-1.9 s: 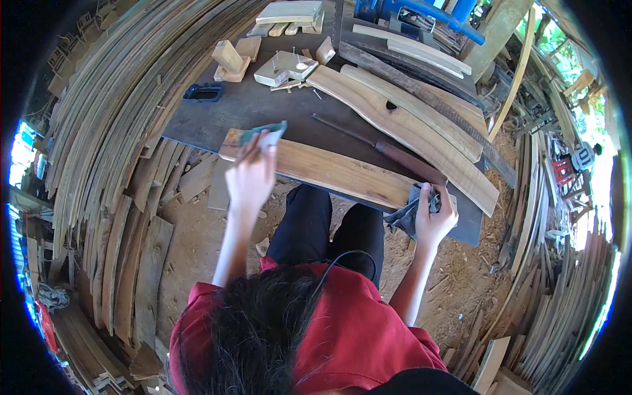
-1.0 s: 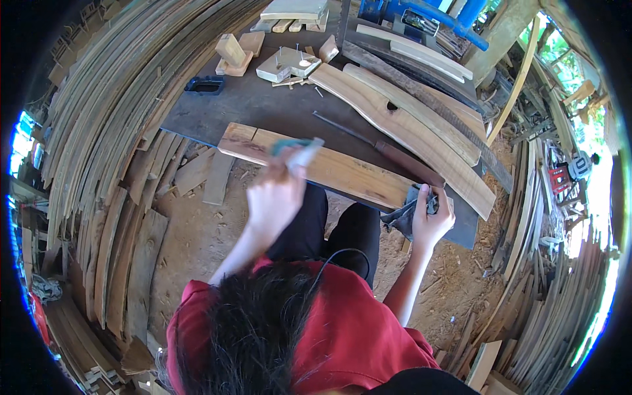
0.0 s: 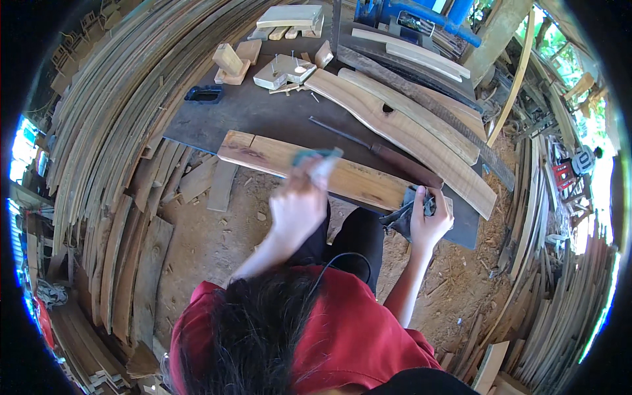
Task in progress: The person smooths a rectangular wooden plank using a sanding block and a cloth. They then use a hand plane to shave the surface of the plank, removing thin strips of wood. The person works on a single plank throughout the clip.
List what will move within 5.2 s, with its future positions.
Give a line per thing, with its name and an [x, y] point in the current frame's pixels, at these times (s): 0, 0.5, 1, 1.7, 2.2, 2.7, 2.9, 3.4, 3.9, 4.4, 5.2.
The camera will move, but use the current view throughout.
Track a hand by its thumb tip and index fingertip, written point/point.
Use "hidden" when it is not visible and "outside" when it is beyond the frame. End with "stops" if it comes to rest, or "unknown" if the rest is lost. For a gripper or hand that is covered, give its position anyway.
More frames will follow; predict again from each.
teal sandpaper: [318, 160] [331, 167] [312, 154] [319, 161] [314, 160] [287, 148] [323, 169] [326, 168] [315, 159] [255, 138] [333, 174]
left hand: [320, 178]/[315, 168] [336, 184]/[337, 168] [311, 169]/[309, 158] [322, 177]/[320, 161] [317, 178]/[320, 167] [288, 164]/[288, 154] [319, 190]/[324, 178] [327, 192]/[330, 181] [317, 180]/[317, 172] [261, 151]/[259, 144] [334, 196]/[337, 183]

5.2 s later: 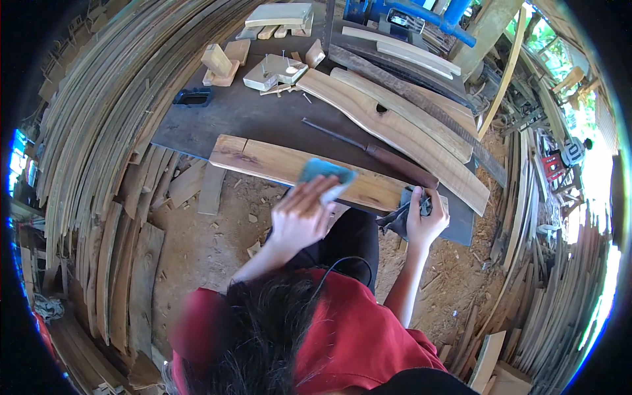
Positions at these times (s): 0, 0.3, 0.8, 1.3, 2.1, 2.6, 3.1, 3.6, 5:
teal sandpaper: [329, 176] [255, 135] [246, 131] [229, 137] [336, 174] [333, 165] [325, 158] [278, 142] [251, 151]
left hand: [331, 199]/[334, 186] [266, 148]/[257, 140] [259, 144]/[253, 139] [240, 147]/[235, 140] [342, 194]/[342, 181] [336, 189]/[335, 175] [332, 181]/[329, 167] [286, 162]/[280, 152] [247, 170]/[249, 157]

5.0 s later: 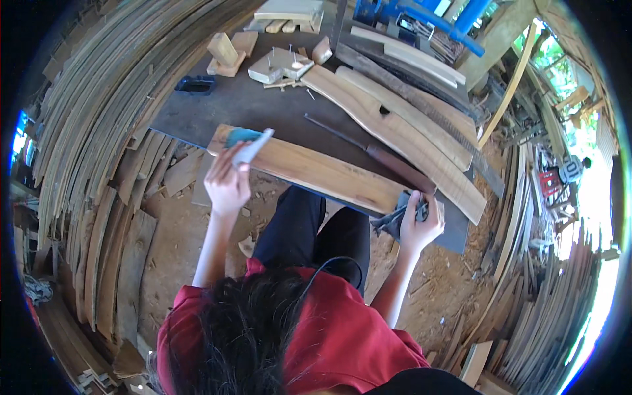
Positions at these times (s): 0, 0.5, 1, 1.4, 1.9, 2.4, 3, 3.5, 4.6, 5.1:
teal sandpaper: [249, 142] [283, 152] [295, 156] [296, 155] [262, 141] [231, 126] [280, 135] [261, 130] [289, 143] [284, 136]
left hand: [244, 161]/[247, 149] [276, 172]/[277, 162] [289, 173]/[285, 169] [291, 174]/[291, 167] [256, 157]/[259, 152] [229, 137]/[230, 140] [284, 154]/[281, 145] [267, 147]/[262, 137] [293, 164]/[291, 149] [287, 154]/[284, 143]

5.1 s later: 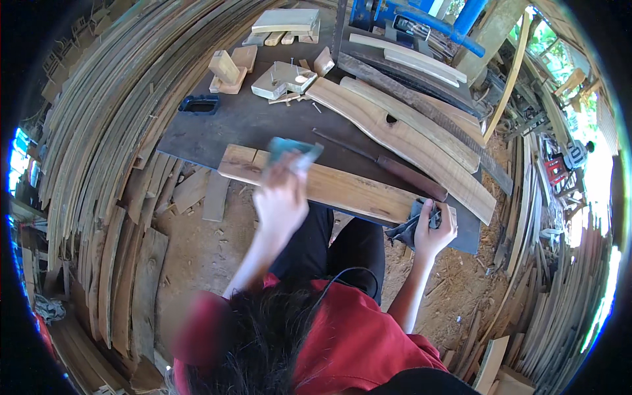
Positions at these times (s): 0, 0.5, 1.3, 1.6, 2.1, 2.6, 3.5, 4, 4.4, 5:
teal sandpaper: [295, 153] [272, 147] [310, 172] [240, 146] [248, 151] [349, 179] [416, 200] [367, 181] [365, 180] [409, 198]
grey cloth: [411, 223] [411, 224] [411, 224] [417, 194] [333, 128] stops
left hand: [299, 171]/[295, 159] [275, 162]/[268, 153] [308, 194]/[311, 182] [252, 158]/[247, 148] [260, 164]/[254, 150] [345, 220]/[348, 204] [298, 173]/[304, 171] stops
right hand: [429, 199]/[433, 205] [429, 201]/[432, 206] [430, 199]/[434, 205] [442, 151]/[452, 149] [359, 165]/[372, 136] [323, 220]/[324, 184] [398, 208]/[400, 195] [345, 197]/[346, 180] [343, 192]/[347, 177] [388, 202]/[389, 191]

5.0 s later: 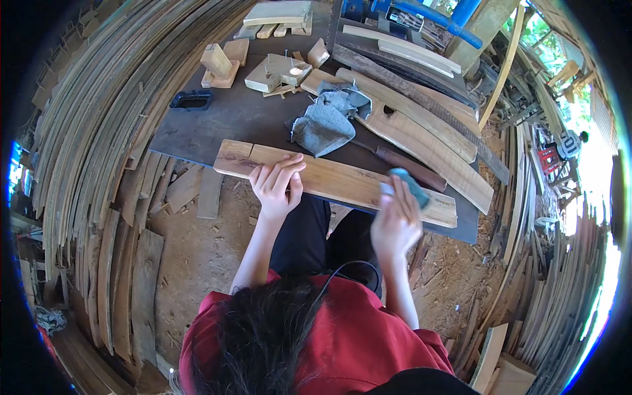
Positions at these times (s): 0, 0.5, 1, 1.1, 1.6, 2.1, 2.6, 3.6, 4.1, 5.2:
teal sandpaper: [408, 189] [428, 199] [380, 184] [427, 193] [378, 182] [375, 185] [427, 196] [434, 205] [396, 198] [393, 191]
right hand: [387, 194]/[388, 183] [416, 204]/[415, 195] [366, 197]/[362, 184] [417, 202]/[414, 190] [360, 197]/[360, 186] [354, 200]/[353, 189] [414, 203]/[417, 191] [425, 218]/[422, 204] [382, 214]/[379, 198] [378, 204]/[373, 190]

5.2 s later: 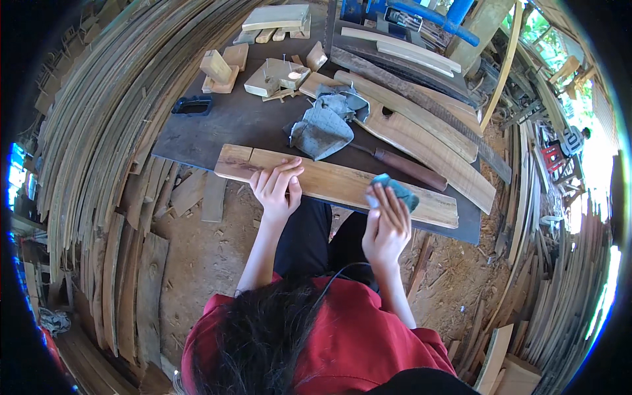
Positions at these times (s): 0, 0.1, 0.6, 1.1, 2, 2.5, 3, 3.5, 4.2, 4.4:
teal sandpaper: [393, 193] [397, 202] [416, 192] [452, 202] [425, 201] [423, 200] [424, 197] [441, 206] [421, 193] [359, 180]
right hand: [378, 207]/[373, 192] [384, 218]/[379, 203] [398, 197]/[398, 183] [438, 198]/[440, 186] [414, 213]/[413, 197] [412, 206]/[412, 190] [413, 204]/[414, 189] [432, 211]/[430, 200] [406, 200]/[405, 186] [340, 194]/[338, 179]

